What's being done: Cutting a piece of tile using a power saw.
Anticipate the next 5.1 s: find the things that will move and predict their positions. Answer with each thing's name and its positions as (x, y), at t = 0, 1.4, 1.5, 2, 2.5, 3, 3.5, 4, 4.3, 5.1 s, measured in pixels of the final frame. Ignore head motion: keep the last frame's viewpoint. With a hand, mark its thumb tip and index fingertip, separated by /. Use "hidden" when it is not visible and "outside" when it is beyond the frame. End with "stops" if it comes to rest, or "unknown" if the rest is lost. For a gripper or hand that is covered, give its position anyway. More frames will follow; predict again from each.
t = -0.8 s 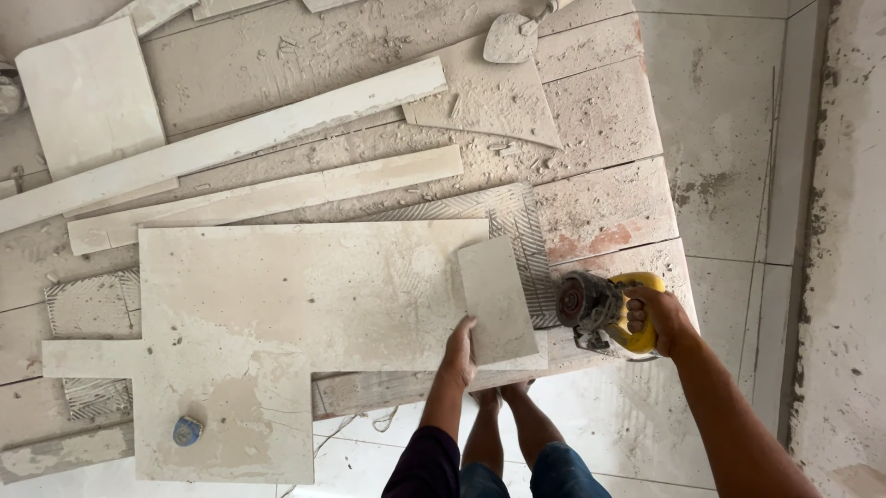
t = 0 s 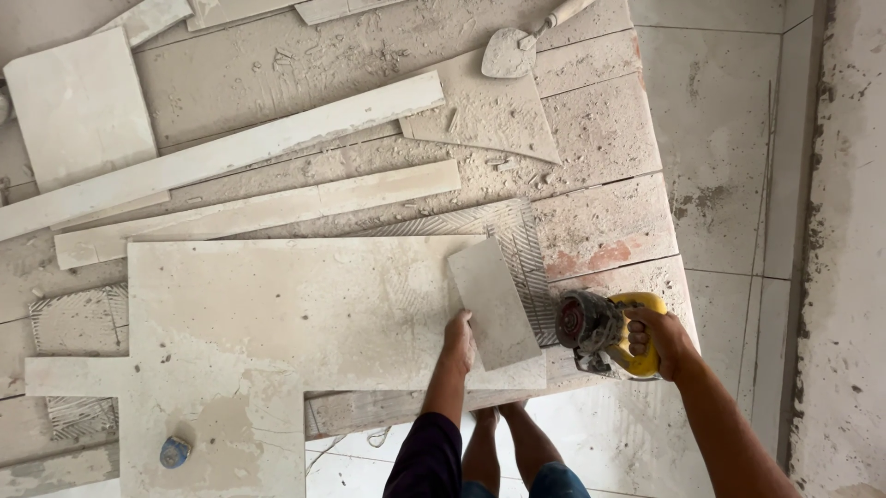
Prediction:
small rectangular gray tile piece: (493, 303) (492, 287) (495, 286) (496, 268) (517, 285) (515, 284) (519, 280) (514, 281) (510, 286) (507, 290)
yellow handheld power saw: (609, 332) (614, 339) (615, 339) (615, 344) (616, 341) (617, 340) (618, 341) (613, 340) (609, 341) (637, 306)
left hand: (466, 306)/(474, 300) (445, 315)/(458, 309) (444, 310)/(458, 303) (481, 256)/(494, 252) (480, 243)/(494, 239) (481, 243)/(489, 234) (478, 225)/(480, 215) (478, 212)/(486, 223) (482, 201)/(489, 224) (486, 196)/(489, 230)
right hand: (628, 312)/(637, 317) (633, 322)/(640, 329) (633, 323)/(639, 330) (634, 330)/(640, 337) (638, 324)/(643, 329) (636, 325)/(642, 331) (638, 326)/(644, 333) (631, 325)/(637, 330) (626, 328)/(634, 332) (659, 276)/(655, 284)

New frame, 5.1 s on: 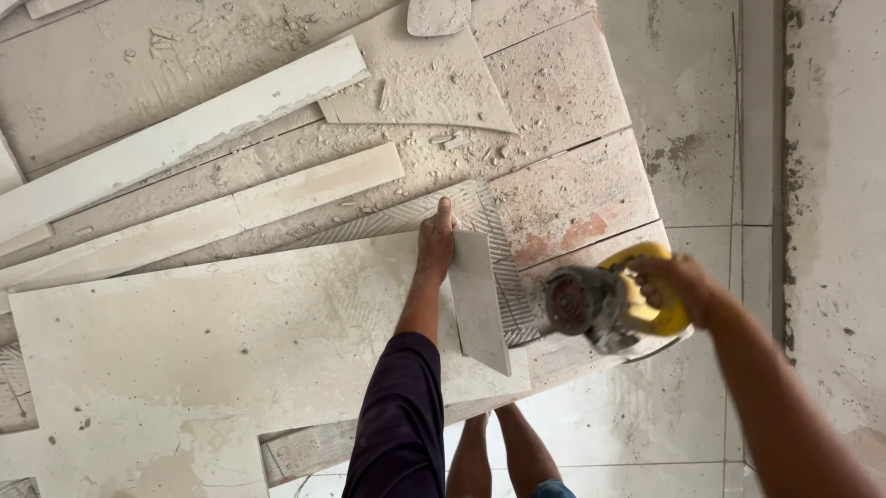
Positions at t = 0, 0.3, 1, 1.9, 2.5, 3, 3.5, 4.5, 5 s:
yellow handheld power saw: (615, 296) (620, 259) (604, 248) (604, 248) (604, 248) (615, 282) (595, 323) (580, 306) (586, 312)
left hand: (444, 199)/(452, 235) (442, 201)/(454, 232) (440, 211)/(453, 232) (458, 215)/(464, 223) (461, 216)/(464, 224) (466, 217)/(469, 226) stops
right hand: (635, 267)/(631, 274) (636, 218)/(629, 221) (596, 318)/(597, 289) (483, 345)/(501, 318) (659, 177)/(657, 201) (662, 270)/(668, 258) (625, 304)/(615, 299) (589, 333)/(593, 328) (602, 323)/(608, 322)

